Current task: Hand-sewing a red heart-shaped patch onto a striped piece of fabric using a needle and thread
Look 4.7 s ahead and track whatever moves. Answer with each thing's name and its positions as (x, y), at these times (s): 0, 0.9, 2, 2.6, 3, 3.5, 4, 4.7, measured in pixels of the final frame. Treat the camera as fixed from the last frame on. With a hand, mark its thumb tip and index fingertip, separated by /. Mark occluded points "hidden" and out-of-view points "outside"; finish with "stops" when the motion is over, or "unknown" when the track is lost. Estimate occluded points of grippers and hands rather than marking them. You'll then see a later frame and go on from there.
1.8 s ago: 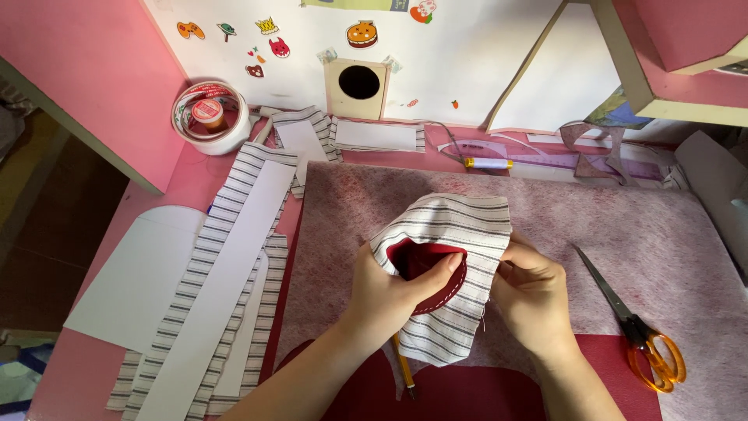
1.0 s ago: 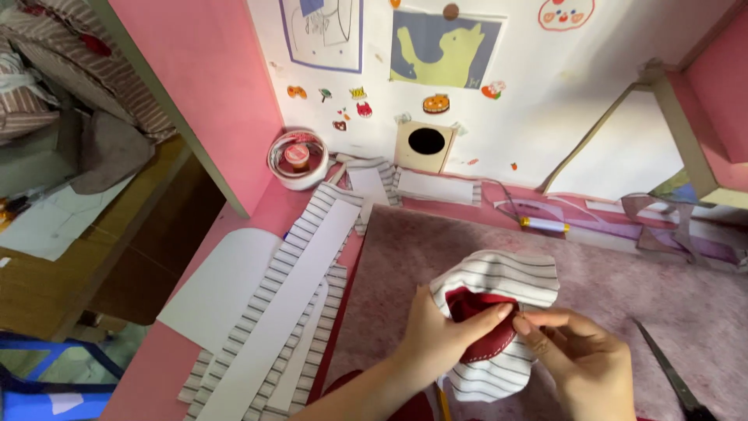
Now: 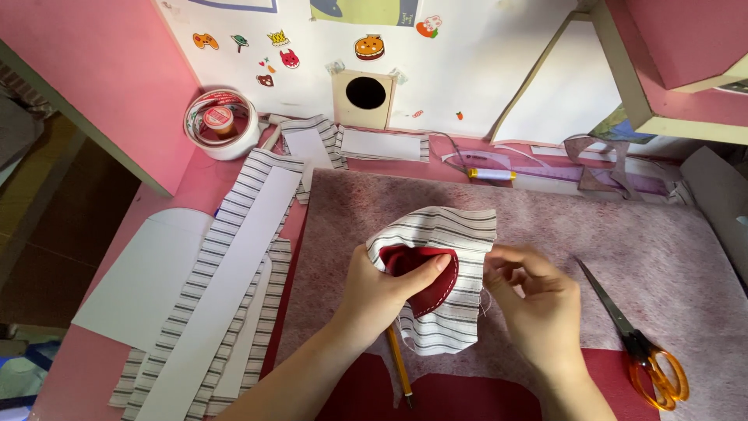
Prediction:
striped fabric with red heart patch: (435, 278) (440, 289) (444, 296) (447, 295) (449, 294) (447, 293) (448, 293) (444, 299)
left hand: (448, 262)/(436, 255) (453, 264)/(448, 252) (455, 268)/(453, 256) (459, 270)/(457, 256) (474, 270)/(450, 249) (462, 271)/(446, 244) (461, 269)/(444, 240) (457, 267)/(449, 256)
right hand: (484, 270)/(487, 251) (483, 280)/(476, 265) (479, 277)/(471, 263) (477, 284)/(471, 258) (471, 288)/(468, 261) (459, 290)/(458, 261) (458, 291)/(460, 261) (463, 292)/(465, 268)

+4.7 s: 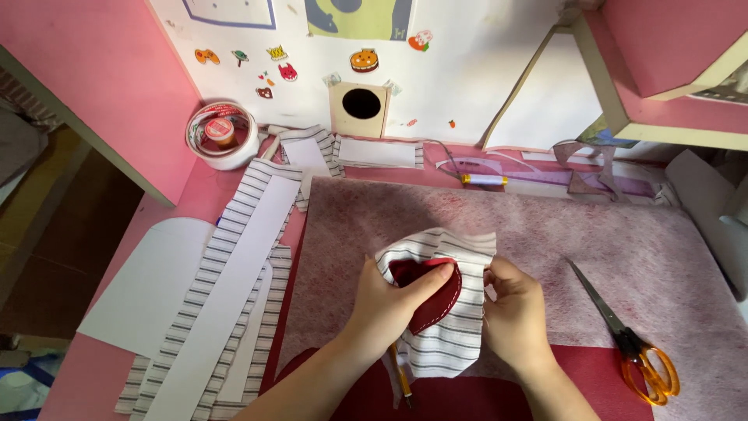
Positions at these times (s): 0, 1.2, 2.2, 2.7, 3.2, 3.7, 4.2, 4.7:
striped fabric with red heart patch: (439, 299) (416, 268) (436, 293) (436, 288) (437, 286) stops
needle with white thread: hidden (546, 238) (493, 272) (482, 274) (473, 275) (466, 276) stops
left hand: (450, 267)/(443, 257) (424, 241)/(417, 234) (453, 270)/(437, 275) (437, 269)/(428, 266) (450, 262)/(439, 266) (451, 260)/(433, 279) (448, 257)/(443, 255) (449, 258)/(444, 250)
right hand: (457, 292)/(459, 269) (556, 237)/(557, 220) (495, 283)/(499, 277) unknown

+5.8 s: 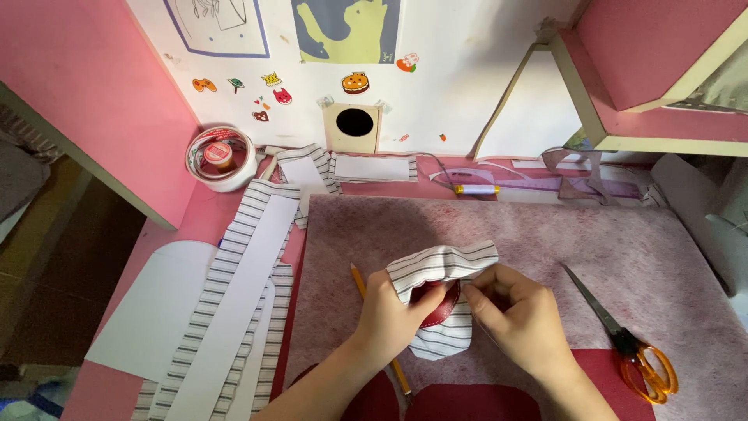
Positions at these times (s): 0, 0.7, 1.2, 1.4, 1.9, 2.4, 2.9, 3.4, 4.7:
needle with white thread: (463, 283) (469, 286) (489, 286) (490, 289) (486, 284) (487, 276) (579, 217) (636, 237) (541, 233)
right hand: (467, 292)/(470, 297) (469, 294)/(472, 295) (474, 291)/(466, 275) (467, 289)/(450, 276) (469, 290)/(458, 265) (475, 282)/(466, 265) (585, 233)/(583, 235) (649, 242)/(647, 236) (555, 229)/(540, 235)

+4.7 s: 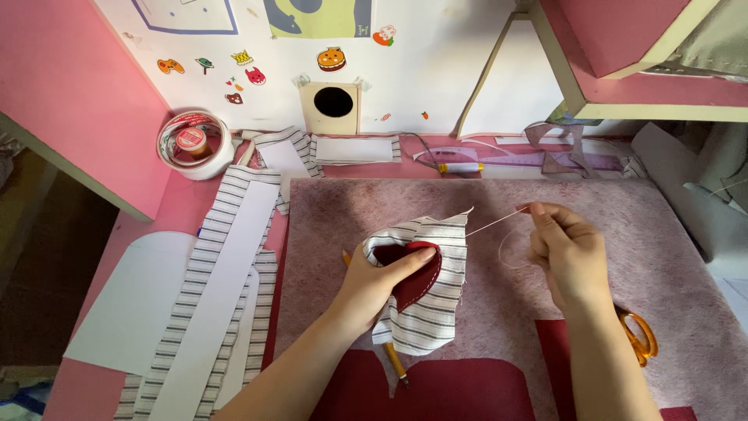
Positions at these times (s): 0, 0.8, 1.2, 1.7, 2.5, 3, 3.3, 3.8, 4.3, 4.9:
striped fabric with red heart patch: (418, 281) (421, 285) (410, 275) (380, 249) (399, 268) (427, 282) (425, 283) (420, 276) stops
needle with white thread: (524, 208) (586, 203) (660, 208) (701, 248) (714, 251) (487, 247) (485, 252) (478, 236) (468, 260) (466, 258)
left hand: (438, 260)/(430, 250) (434, 260)/(429, 250) (417, 248)/(409, 236) (387, 224)/(385, 211) (408, 242)/(400, 223) (437, 258)/(437, 249) (435, 254)/(437, 244) (433, 255)/(423, 249) (437, 249)/(424, 248) (437, 249)/(421, 249)
right hand: (538, 203)/(523, 210) (601, 195)/(589, 204) (683, 200)/(665, 208) outside outside (453, 258)/(458, 260) (449, 256)/(445, 252) (459, 245)/(453, 237) (450, 257)/(444, 248) (452, 258)/(448, 252)

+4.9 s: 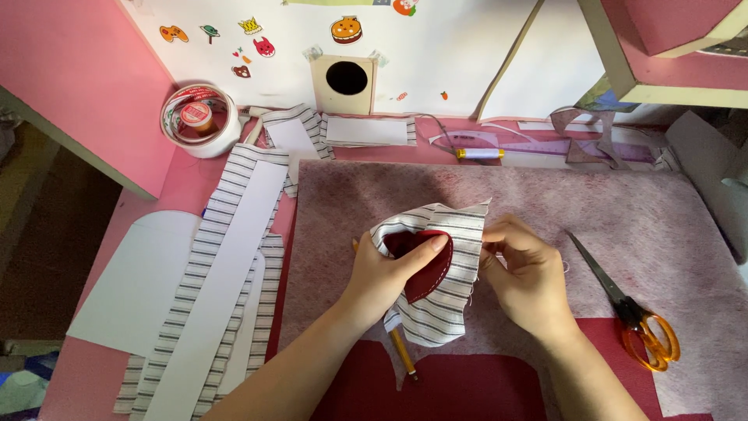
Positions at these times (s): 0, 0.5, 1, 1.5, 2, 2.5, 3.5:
striped fabric with red heart patch: (432, 270) (434, 272) (436, 274) (437, 274) (437, 277) (438, 274) (414, 254)
needle with white thread: (485, 251) (486, 251) (487, 251) (487, 252) hidden hidden (513, 233)
left hand: (456, 241)/(439, 239) (456, 247)/(438, 246) (456, 248)/(442, 245) (461, 250)/(444, 250) (449, 246)/(446, 241) (457, 252)/(445, 250) (421, 223)/(415, 217)
right hand: (470, 250)/(466, 243) (470, 248)/(464, 244) (465, 248)/(462, 246) (465, 251)/(463, 250) (467, 256)/(461, 241) (460, 256)/(455, 229) (534, 208)/(503, 217)

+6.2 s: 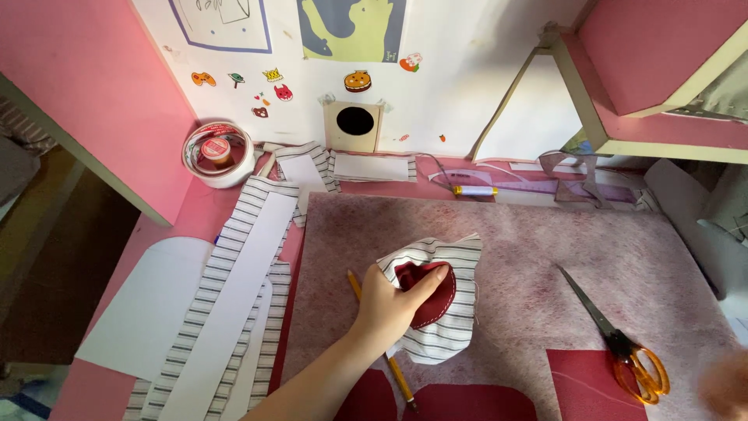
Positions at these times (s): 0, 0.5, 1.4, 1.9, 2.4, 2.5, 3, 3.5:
left hand: (443, 271)/(434, 277) (444, 271)/(439, 276) (444, 269)/(441, 267) (447, 272)/(445, 264) (446, 270)/(440, 275) (446, 270)/(441, 273) (445, 271)/(441, 266) (449, 286)/(445, 269)
right hand: (744, 339)/outside (470, 294)/(468, 300) stops

